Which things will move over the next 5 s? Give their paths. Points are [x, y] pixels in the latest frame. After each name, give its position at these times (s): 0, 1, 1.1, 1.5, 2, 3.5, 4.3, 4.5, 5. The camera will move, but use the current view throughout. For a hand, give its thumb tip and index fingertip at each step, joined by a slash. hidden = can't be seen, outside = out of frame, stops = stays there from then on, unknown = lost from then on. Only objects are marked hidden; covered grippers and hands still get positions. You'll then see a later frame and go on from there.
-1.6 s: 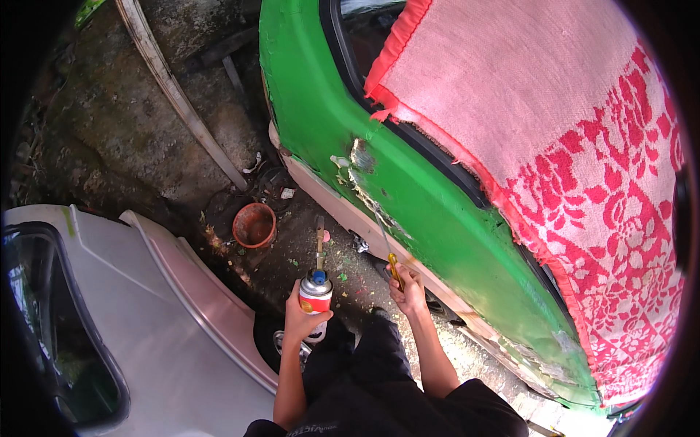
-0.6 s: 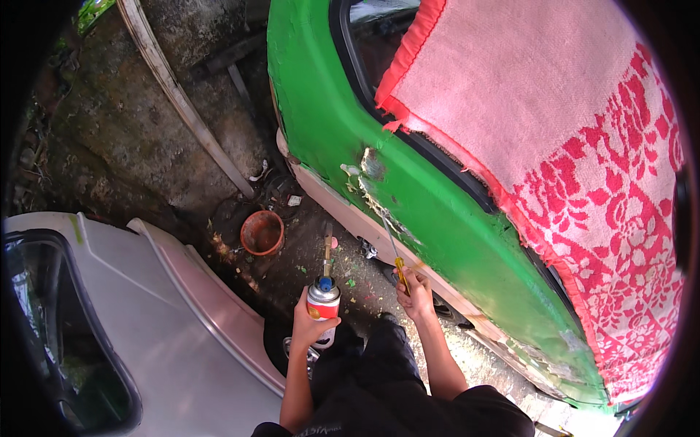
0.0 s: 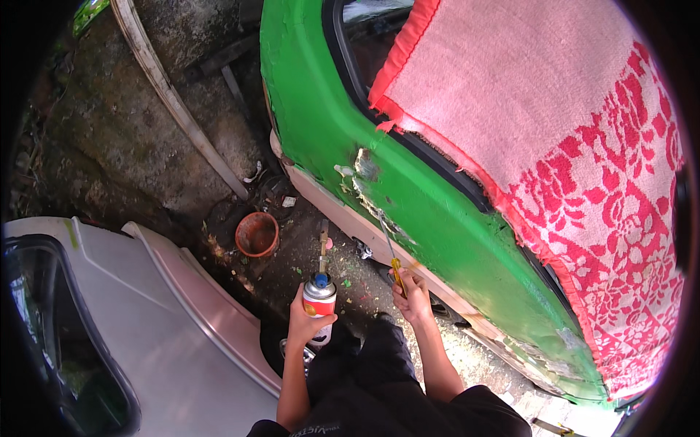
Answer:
yellow-handled screwdriver: [395, 262] [396, 262] [393, 261] [389, 257] [388, 251] [384, 253] [385, 249] [391, 258] [401, 265]
left hand: [338, 315]/[321, 290] [335, 314]/[318, 288] [335, 315]/[319, 290] [335, 321]/[320, 295] [336, 320]/[321, 294] [330, 319]/[315, 291] [333, 322]/[319, 296] [337, 325]/[322, 299] [349, 328]/[329, 301]
right hand: [403, 267]/[392, 272] [404, 269]/[392, 270] [402, 266]/[389, 266] [398, 262]/[386, 262] [397, 259]/[385, 260] [396, 261]/[384, 264] [391, 258]/[386, 263] [397, 261]/[392, 266] [404, 277]/[403, 269]

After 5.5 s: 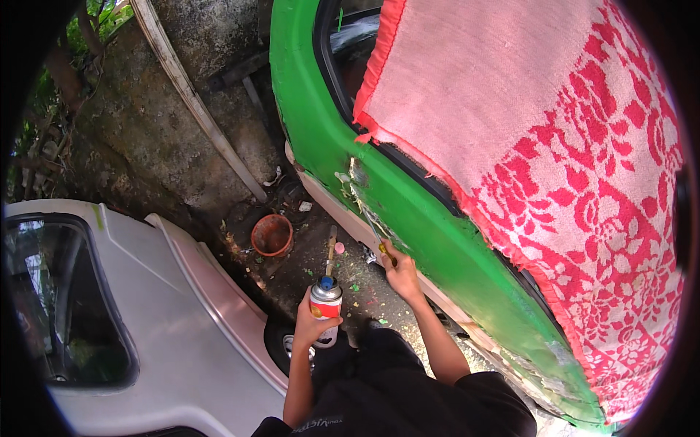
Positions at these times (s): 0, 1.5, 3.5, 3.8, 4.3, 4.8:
red gas canister with torch nozzle: [326, 298] [315, 287] [299, 275] [298, 274] [301, 267] [303, 265]
yellow-handled screwdriver: [383, 247] [391, 249] [384, 213] [399, 218] [381, 216] [383, 216]
left hand: [343, 320]/[327, 294] [331, 311]/[319, 284] [311, 297]/[303, 266] [310, 297]/[301, 268] [310, 290]/[303, 259] [313, 290]/[305, 260]
right hand: [385, 257]/[387, 239] [392, 258]/[391, 242] [368, 203]/[374, 218] [385, 211]/[385, 224] [365, 210]/[370, 220] [369, 208]/[374, 220]

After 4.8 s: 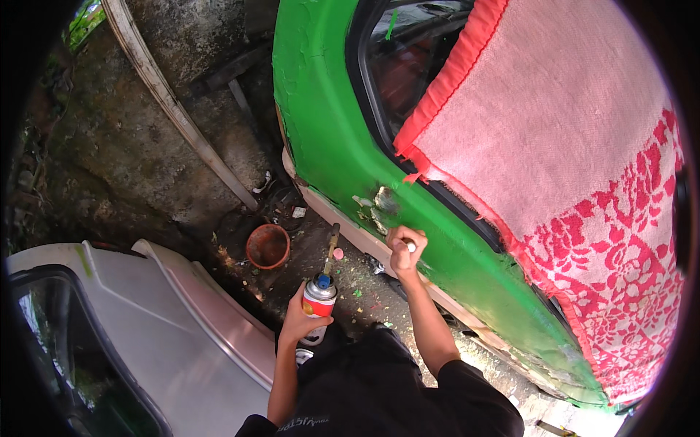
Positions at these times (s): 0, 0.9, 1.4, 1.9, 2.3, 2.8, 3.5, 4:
yellow-handled screwdriver: [408, 244] [416, 242] [411, 233] [412, 248] [410, 255] [411, 256] [421, 264] [404, 278]
right hand: [393, 237]/[397, 247] [401, 238]/[405, 249] [391, 228]/[398, 237] [389, 243]/[399, 249] [389, 250]/[398, 256] [390, 250]/[401, 257] [397, 256]/[405, 260] [385, 270]/[398, 273]

